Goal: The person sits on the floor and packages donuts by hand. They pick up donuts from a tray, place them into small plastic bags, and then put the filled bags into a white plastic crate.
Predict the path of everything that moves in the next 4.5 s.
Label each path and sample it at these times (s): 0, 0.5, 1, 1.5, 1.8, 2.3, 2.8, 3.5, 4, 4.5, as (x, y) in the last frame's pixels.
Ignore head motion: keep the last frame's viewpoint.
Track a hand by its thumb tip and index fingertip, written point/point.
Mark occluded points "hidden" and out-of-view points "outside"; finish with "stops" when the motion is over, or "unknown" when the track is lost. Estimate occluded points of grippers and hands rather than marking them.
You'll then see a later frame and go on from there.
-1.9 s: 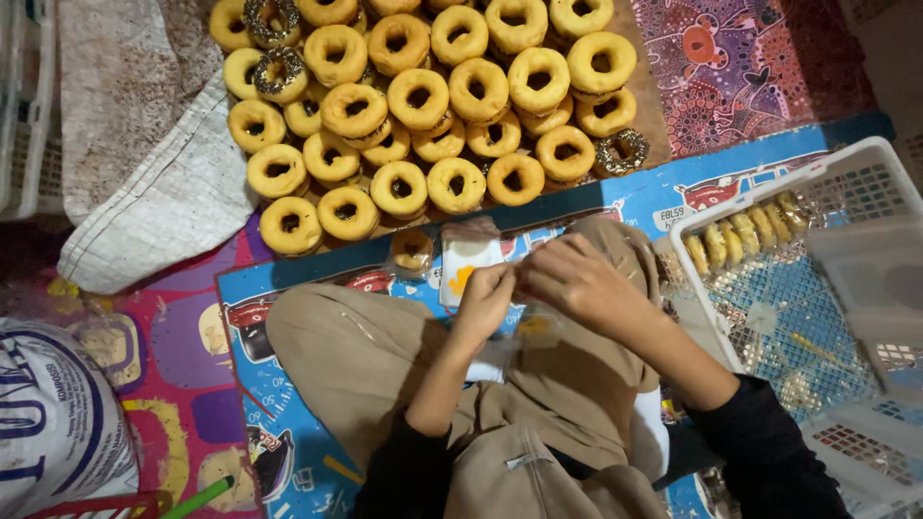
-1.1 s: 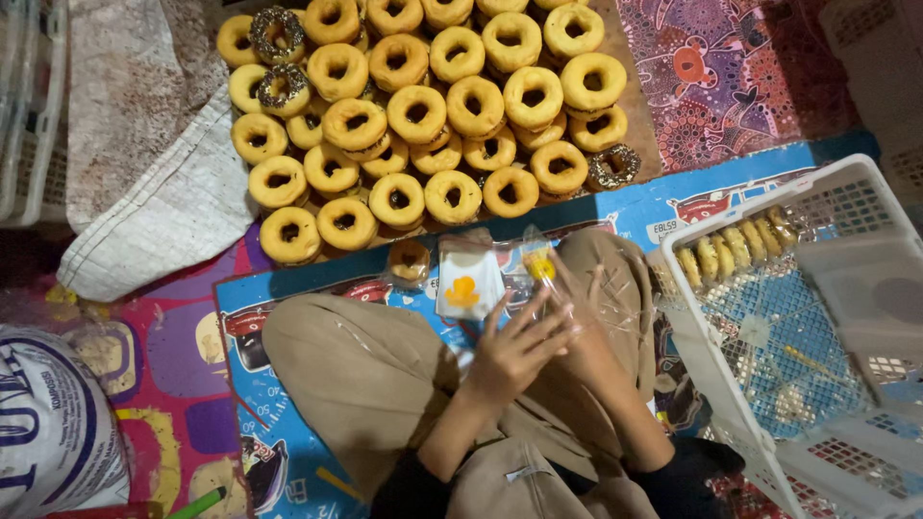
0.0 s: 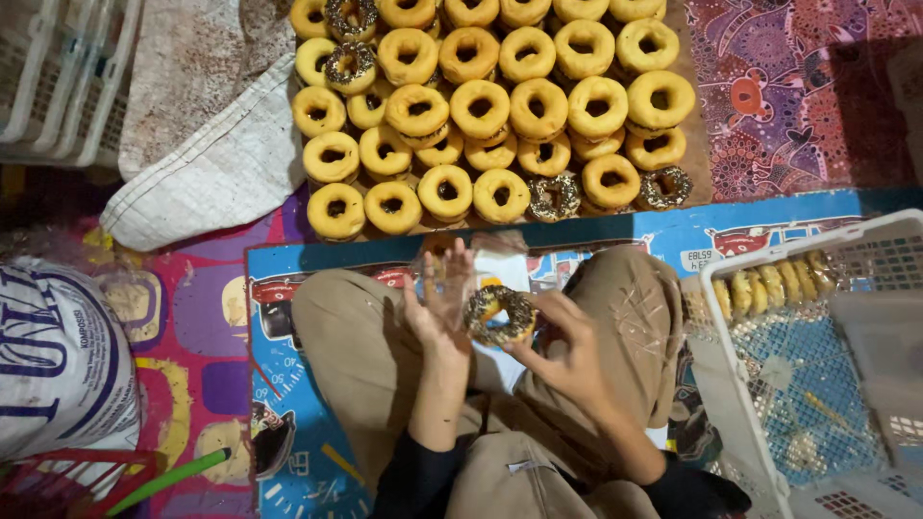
chocolate sprinkle donut: (499, 314) (467, 305) (544, 349) (522, 353) (458, 357) (400, 345) (446, 267) (443, 252) stops
small clear plastic bag: (444, 285) (455, 287) (543, 347) (524, 352) (457, 356) (400, 346) (446, 268) (443, 252) stops
small clear plastic bag: hidden hidden hidden hidden hidden (496, 292) (496, 292) (493, 276) (562, 271) (462, 283)
left hand: (401, 273)/(426, 252) (446, 296)/(427, 243) (524, 338)/(515, 331) (494, 375)/(493, 369) (420, 291)/(424, 295) (378, 347)/(347, 340) (434, 260)/(414, 263) (492, 281)/(475, 264) (534, 286)/(536, 251) (438, 270)/(455, 260)
right hand: (511, 342)/(526, 295) (510, 311)/(515, 294) (573, 334)/(552, 311) (576, 341)/(575, 327) (540, 336)/(538, 299) (424, 357)/(428, 367) (501, 278)/(506, 268) (501, 274)/(503, 274) (557, 312)/(566, 261) (593, 181)/(642, 168)

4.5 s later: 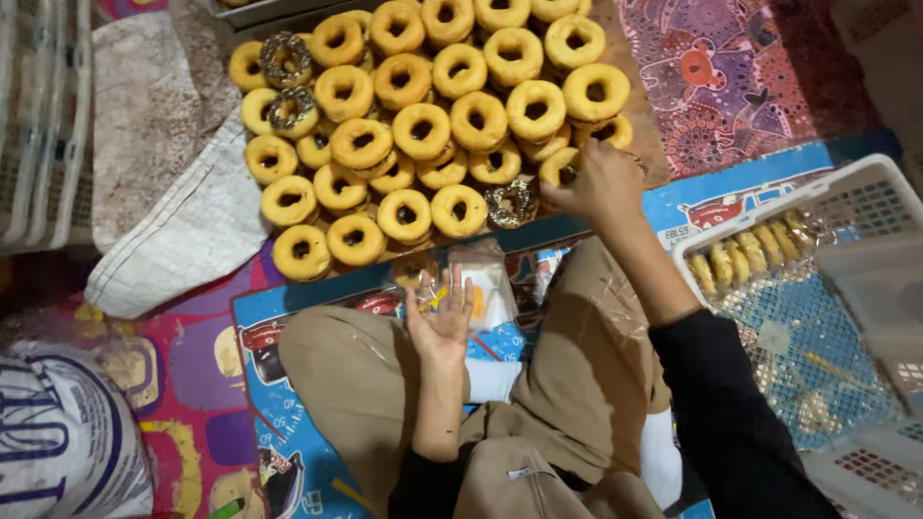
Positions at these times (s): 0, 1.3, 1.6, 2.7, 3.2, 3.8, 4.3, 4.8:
chocolate sprinkle donut: (414, 271) (414, 271) (414, 271) (414, 271) (444, 280) (487, 293) (730, 306) hidden
chocolate sprinkle donut: (562, 170) (496, 372) (476, 343) (387, 401) (423, 287) (486, 312) (736, 299) (731, 301)
donut in clear bag: hidden hidden hidden hidden hidden (489, 272) (736, 309) (722, 304)
small clear plastic bag: (414, 271) (414, 271) (414, 271) (414, 271) (444, 280) (487, 293) (731, 306) hidden
small clear plastic bag: (437, 298) (502, 366) (482, 334) (391, 402) (426, 288) (486, 314) (734, 300) (729, 302)
left hand: (407, 289)/(424, 278) (487, 351)/(469, 341) (467, 360)/(450, 357) (362, 396)/(346, 393) (410, 273)/(380, 267) (463, 296)/(459, 267) (563, 340)/(553, 291) (419, 317)/(423, 296)
right hand: (539, 184)/(583, 165) (506, 349)/(496, 325) (491, 381)/(482, 369) (414, 400)/(419, 415) (424, 268)/(444, 258) (473, 327)/(498, 272) (718, 318)/(768, 288) (696, 314)/(742, 284)

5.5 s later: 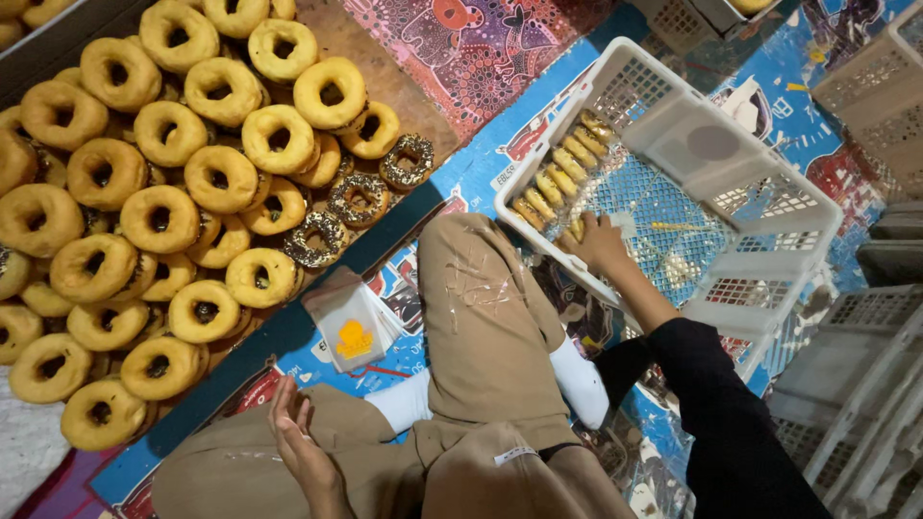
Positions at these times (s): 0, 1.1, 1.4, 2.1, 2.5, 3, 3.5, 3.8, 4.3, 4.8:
chocolate sprinkle donut: (261, 277) (261, 277) (261, 277) (261, 277) (261, 277) (261, 277) (261, 277) (261, 277) (290, 369) (218, 437)
small clear plastic bag: (348, 324) (348, 324) (348, 324) (348, 324) (348, 324) (344, 334) (319, 338) (235, 424) (238, 424) (179, 473)
left hand: (276, 417)/(287, 379) (277, 406)/(289, 373) (277, 402)/(290, 371) (287, 396)/(299, 363) (356, 359)/(328, 347) (353, 353)/(331, 361) (358, 383)/(333, 350) (199, 427)/(212, 414) (207, 438)/(229, 405) (181, 462)/(161, 407)
right hand: (558, 240)/(583, 216) (583, 259)/(590, 207) (593, 240)/(589, 209) (602, 225)/(584, 238) (493, 284)/(478, 268) (337, 323)/(347, 320) (360, 376)/(323, 315) (277, 418)/(264, 385) (295, 407)/(273, 343) (273, 455)/(238, 416)

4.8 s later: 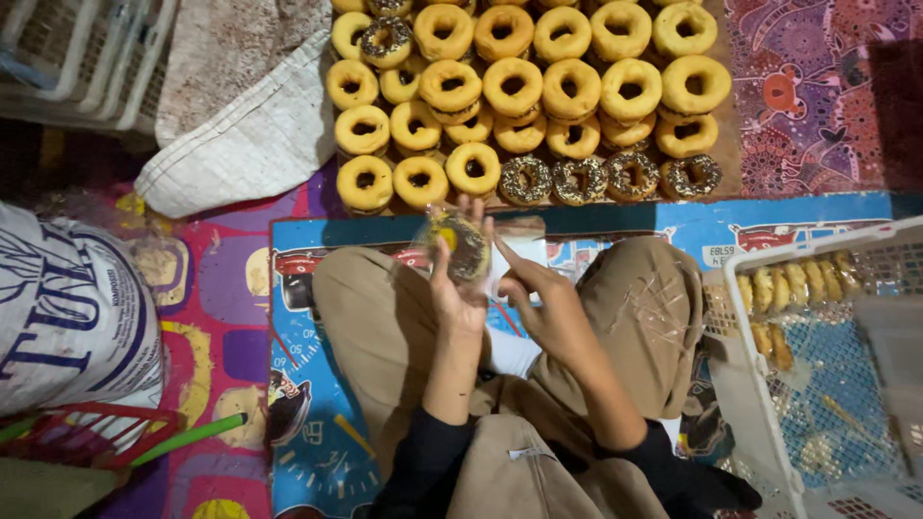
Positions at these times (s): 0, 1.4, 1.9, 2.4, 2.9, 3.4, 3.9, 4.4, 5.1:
chocolate sprinkle donut: (459, 249) (454, 333) (415, 321) (474, 246) stops
chocolate sprinkle donut: (473, 169) (473, 169) (473, 169) (473, 169) (473, 169) (473, 169) (474, 166) (504, 281) (505, 303)
small clear plastic bag: (454, 245) (454, 332) (415, 320) (473, 245) stops
small clear plastic bag: hidden (520, 264) (520, 264) (525, 270) (555, 260) (593, 260) (417, 273) (432, 272) (506, 305)
left hand: (442, 243)/(439, 203) (424, 268)/(418, 275) (396, 317)/(386, 323) (464, 247)/(450, 237) (573, 305)/(584, 288) (541, 249)/(521, 221) (395, 269)/(405, 261) (399, 265)/(427, 239) (458, 295)/(444, 264)
right hand: (495, 288)/(494, 245) (537, 321)/(536, 303) (437, 333)/(438, 345) (529, 260)/(532, 263) (553, 291)/(546, 276) (591, 311)/(585, 271) (455, 190)/(490, 153) (502, 304)/(524, 261) (514, 333)/(501, 320)

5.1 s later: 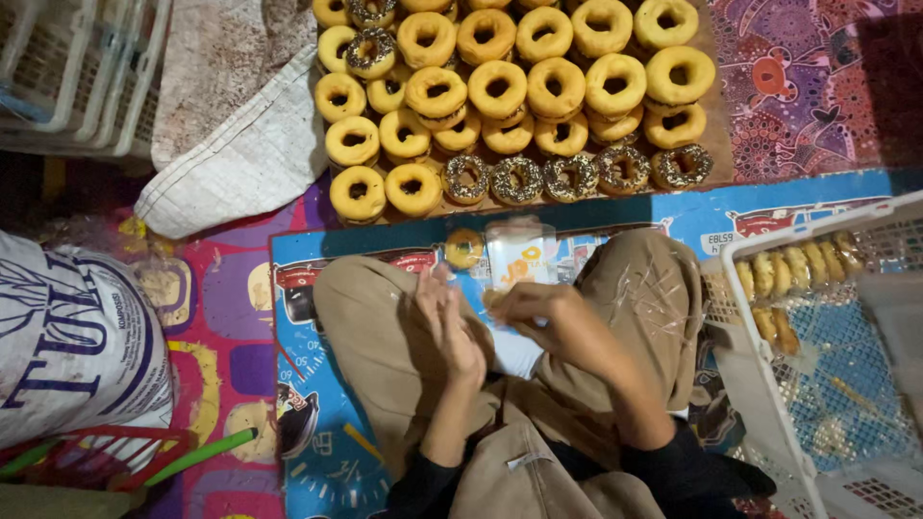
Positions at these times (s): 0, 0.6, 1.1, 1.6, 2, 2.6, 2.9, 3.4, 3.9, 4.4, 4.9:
chocolate sprinkle donut: (499, 301) (543, 308) (458, 322) (412, 309) (461, 251) stops
chocolate sprinkle donut: (412, 189) (412, 189) (412, 189) (412, 189) (412, 189) (412, 189) (412, 189) (412, 189) (412, 189) (403, 177) (423, 269)
small clear plastic bag: (496, 301) (543, 308) (458, 321) (412, 308) (461, 250) stops
small clear plastic bag: hidden hidden hidden (514, 262) (514, 262) (514, 262) (514, 262) (506, 261) (461, 254) (371, 273) (421, 267)
left hand: (453, 296)/(438, 267) (510, 323)/(507, 320) (428, 271)/(420, 280) (389, 313)/(382, 321) (447, 249)/(434, 244) (455, 250)/(443, 238) (455, 253)/(445, 241) (492, 267)/(482, 246) (426, 268)/(443, 233) (332, 272)/(349, 248) (389, 270)/(396, 231)
right hand: (509, 330)/(495, 317) (532, 356)/(528, 340) (526, 323)/(516, 287) (440, 315)/(438, 327) (531, 231)/(535, 227) (531, 239)/(530, 228) (527, 245)/(528, 238) (523, 262)/(524, 263) (454, 326)/(455, 266) (394, 201)/(417, 163) (442, 297)/(437, 250)

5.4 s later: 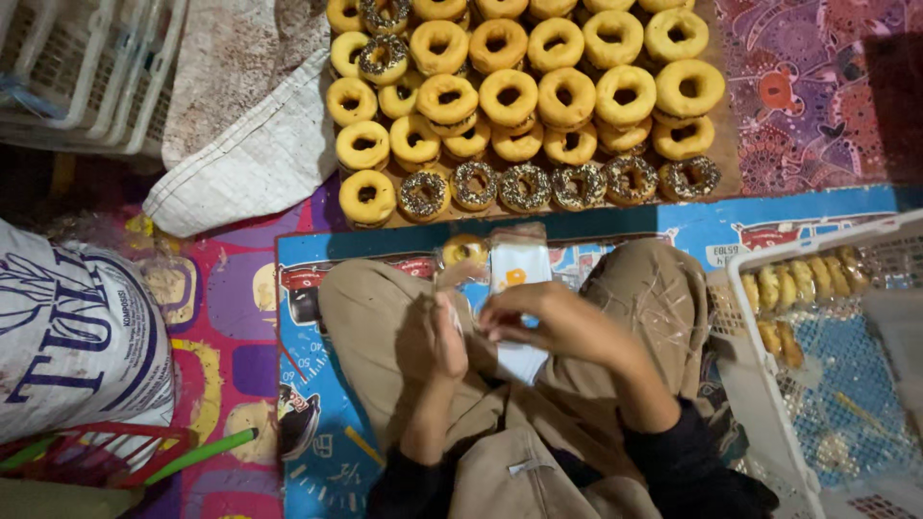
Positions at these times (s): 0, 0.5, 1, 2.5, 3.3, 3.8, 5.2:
chocolate sprinkle donut: (477, 289) (545, 318) (463, 323) (462, 249) stops
chocolate sprinkle donut: (366, 196) (366, 196) (366, 196) (366, 196) (358, 187) (422, 284) (487, 310)
small clear plastic bag: (470, 317) (544, 318) (464, 323) (462, 249) stops
small clear plastic bag: (519, 264) (519, 264) (519, 264) (515, 261) (328, 291) (388, 285) (485, 311)
left hand: (444, 290)/(454, 277) (525, 331)/(515, 324) (425, 268)/(427, 267) (511, 266)/(498, 248) (292, 299)/(304, 291) (354, 281)/(363, 257) (436, 305)/(417, 284)
right hand: (503, 330)/(492, 311) (543, 354)/(533, 340) (556, 304)/(556, 274) (531, 289)/(531, 290) (341, 215)/(377, 177) (433, 310)/(436, 257) (499, 336)/(488, 322)

